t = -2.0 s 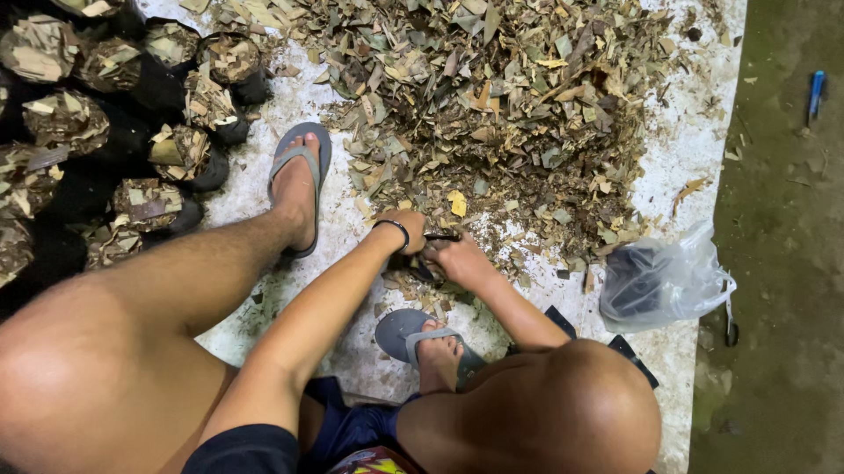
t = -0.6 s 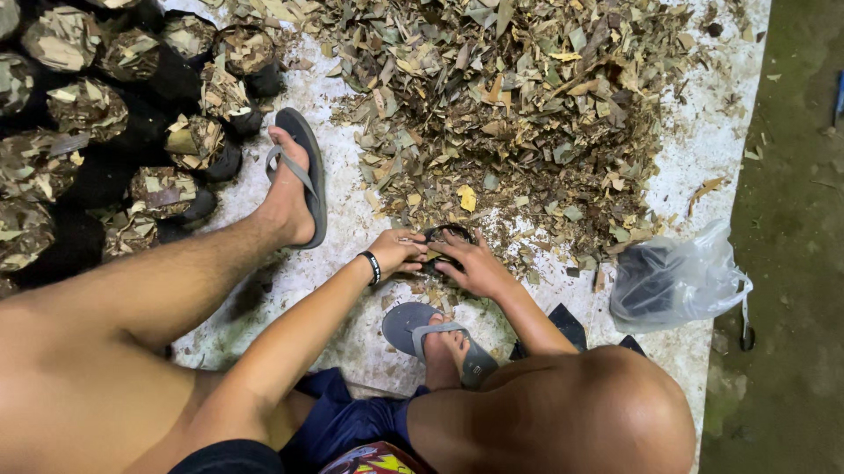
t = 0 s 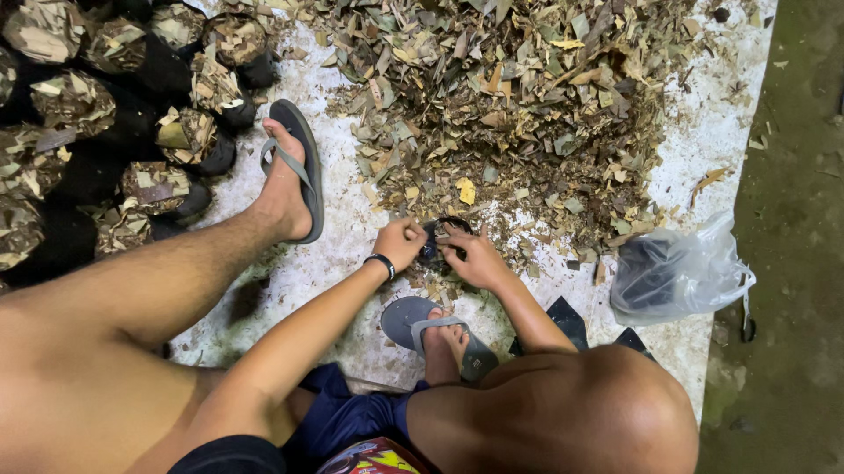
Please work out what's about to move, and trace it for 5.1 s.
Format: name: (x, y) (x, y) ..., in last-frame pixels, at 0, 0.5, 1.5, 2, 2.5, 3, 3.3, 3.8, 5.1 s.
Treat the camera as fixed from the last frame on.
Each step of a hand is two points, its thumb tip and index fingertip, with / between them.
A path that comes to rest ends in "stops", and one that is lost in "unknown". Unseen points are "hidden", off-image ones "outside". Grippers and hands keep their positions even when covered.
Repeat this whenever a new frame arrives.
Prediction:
left hand: (424, 235)/(420, 235) (422, 237)/(412, 232) (421, 251)/(408, 246) (419, 243)/(407, 241) (421, 241)/(418, 238) (424, 244)/(417, 228) (446, 271)/(432, 262) (438, 235)/(437, 222) (463, 235)/(462, 232)
right hand: (445, 252)/(439, 243) (439, 259)/(434, 250) (427, 255)/(430, 234) (435, 254)/(433, 227) (437, 259)/(439, 257) (463, 260)/(438, 245) (491, 266)/(498, 246) (476, 266)/(484, 246) (470, 270)/(464, 245)

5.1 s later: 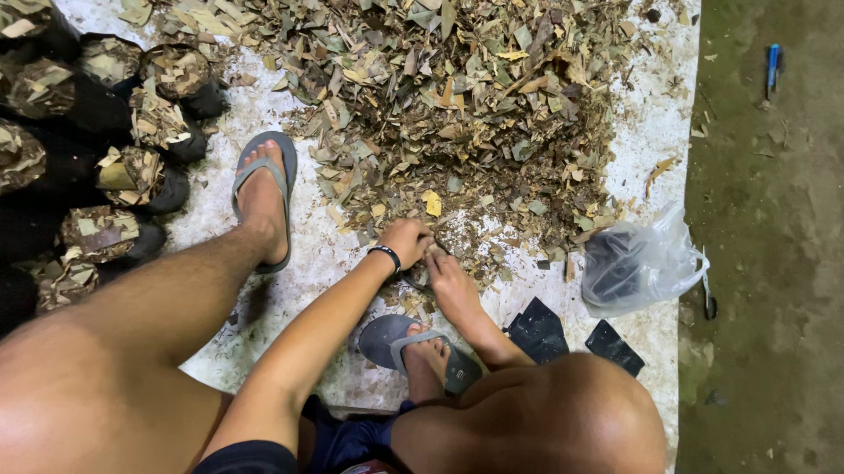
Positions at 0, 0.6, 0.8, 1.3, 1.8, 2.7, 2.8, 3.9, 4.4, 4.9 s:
left hand: (431, 240)/(429, 236) (421, 236)/(423, 233) (411, 236)/(406, 234) (409, 253)/(406, 242) (406, 253)/(400, 254) (406, 254)/(394, 252) (406, 254)/(403, 254) (412, 248)/(405, 223) (418, 247)/(416, 249) (408, 236)/(411, 235)
right hand: (442, 274)/(433, 250) (435, 258)/(434, 259) (438, 264)/(422, 247) (409, 267)/(410, 248) (425, 266)/(421, 258) (416, 278)/(411, 253) (420, 277)/(408, 254) (423, 272)/(420, 258) (423, 288)/(402, 273) (416, 279)/(401, 260)

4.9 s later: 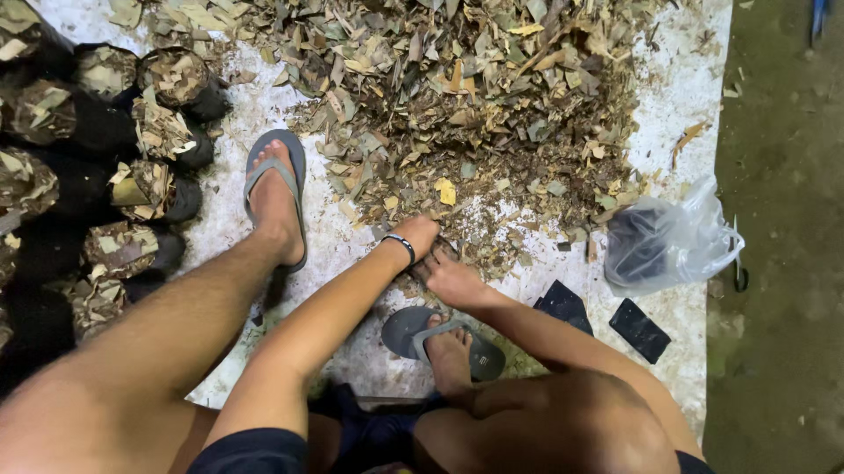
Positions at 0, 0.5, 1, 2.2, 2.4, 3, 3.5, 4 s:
small black planting bag with dried leaves: (431, 259) (436, 264) (442, 263) (443, 264) (443, 269) (446, 268) (440, 268) (430, 316)
left hand: (427, 231)/(430, 229) (421, 246)/(427, 238) (425, 244)/(431, 234) (440, 243)/(439, 239) (434, 242)/(436, 239) (431, 251)/(426, 239) (430, 270)/(419, 287) (490, 337)/(468, 312)
right hand: (438, 277)/(421, 258) (450, 272)/(448, 261) (444, 275)/(440, 245) (446, 283)/(437, 263) (445, 281)/(433, 266) (451, 276)/(446, 271) (438, 275)/(441, 271) (430, 272)/(433, 260)

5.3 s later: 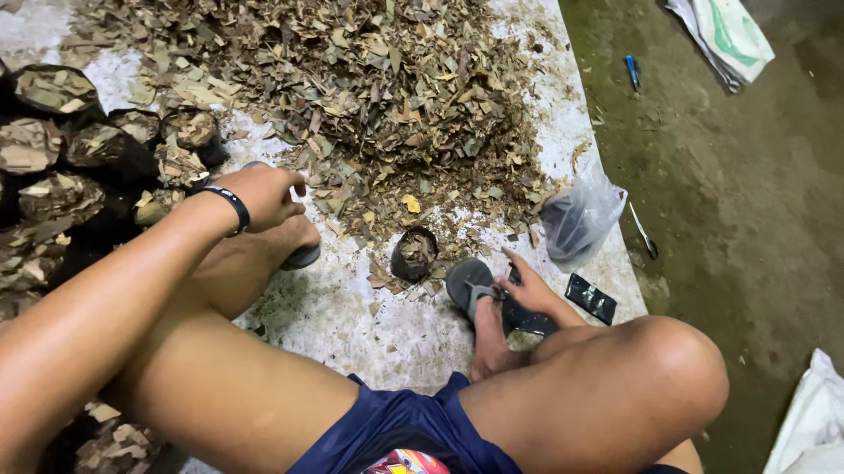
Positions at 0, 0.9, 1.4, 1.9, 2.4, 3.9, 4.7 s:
small black planting bag with dried leaves: (414, 254) (414, 254) (414, 254) (414, 254) (394, 229) (338, 146) (385, 190)
left hand: (300, 212)/(299, 194) (275, 208)/(275, 188) (291, 163)/(299, 153) (356, 228)/(346, 225) (356, 243)/(353, 240) (309, 198)/(319, 197) (345, 222)/(353, 221)
right hand: (498, 281)/(503, 249) (536, 255)/(530, 247) (594, 180)/(588, 179) (408, 247)/(411, 245) (395, 251)/(402, 254) (423, 186)/(452, 174) (397, 211)/(409, 177)

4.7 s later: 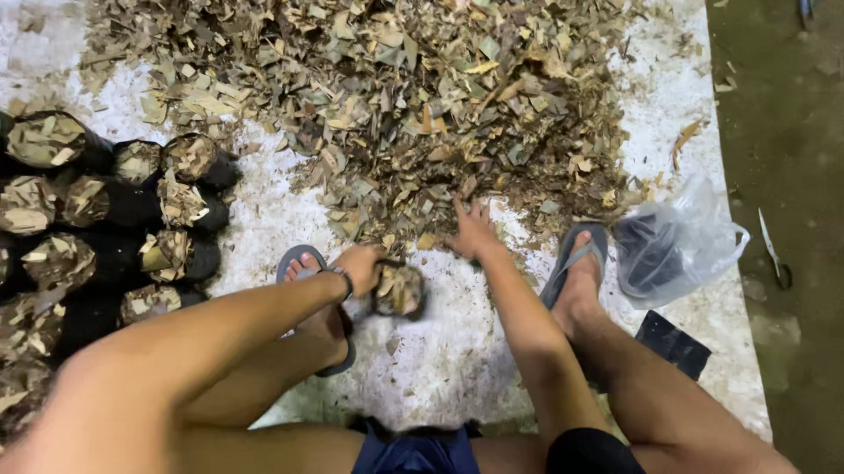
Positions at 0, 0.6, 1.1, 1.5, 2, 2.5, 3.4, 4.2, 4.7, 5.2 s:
small black planting bag with dried leaves: (397, 290) (425, 259) (417, 259) (425, 265) (416, 269) (418, 266) (420, 269) (428, 268) (423, 264) (421, 264)
handful of dried leaves: hidden hidden (460, 229) (434, 239) (421, 256) (427, 257) hidden hidden hidden hidden
left hand: (375, 267)/(386, 262) (411, 248)/(406, 242) (410, 255)/(400, 248) (419, 254)/(417, 251) (416, 264)/(411, 255) (410, 267)/(410, 257) (420, 255)/(412, 256) (421, 257)/(418, 256) (410, 272)/(407, 273) (410, 268)/(407, 277)
right hand: (440, 244)/(457, 197) (451, 218)/(413, 200) (475, 239)/(466, 222) (437, 246)/(439, 228) (441, 280)/(416, 252) (439, 287)/(429, 267) (441, 279)/(425, 263) (452, 279)/(431, 269) (434, 269)/(438, 266) (437, 269)/(420, 248)

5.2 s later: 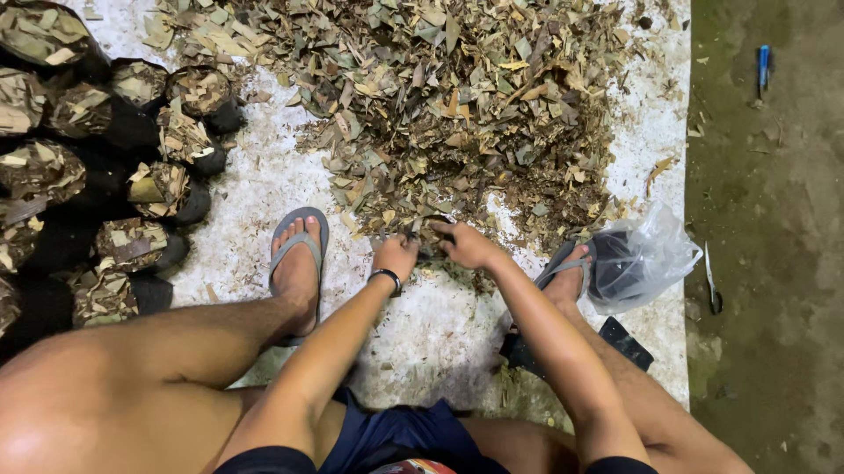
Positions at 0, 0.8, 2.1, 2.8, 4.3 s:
left hand: (414, 241)/(407, 250) (409, 245)/(405, 246) (394, 240)/(387, 240) (393, 235)/(387, 229) (423, 240)/(426, 229)
right hand: (443, 247)/(429, 224) (437, 258)/(412, 242) (491, 241)/(487, 228) (463, 244)/(460, 204) (448, 259)/(436, 224)

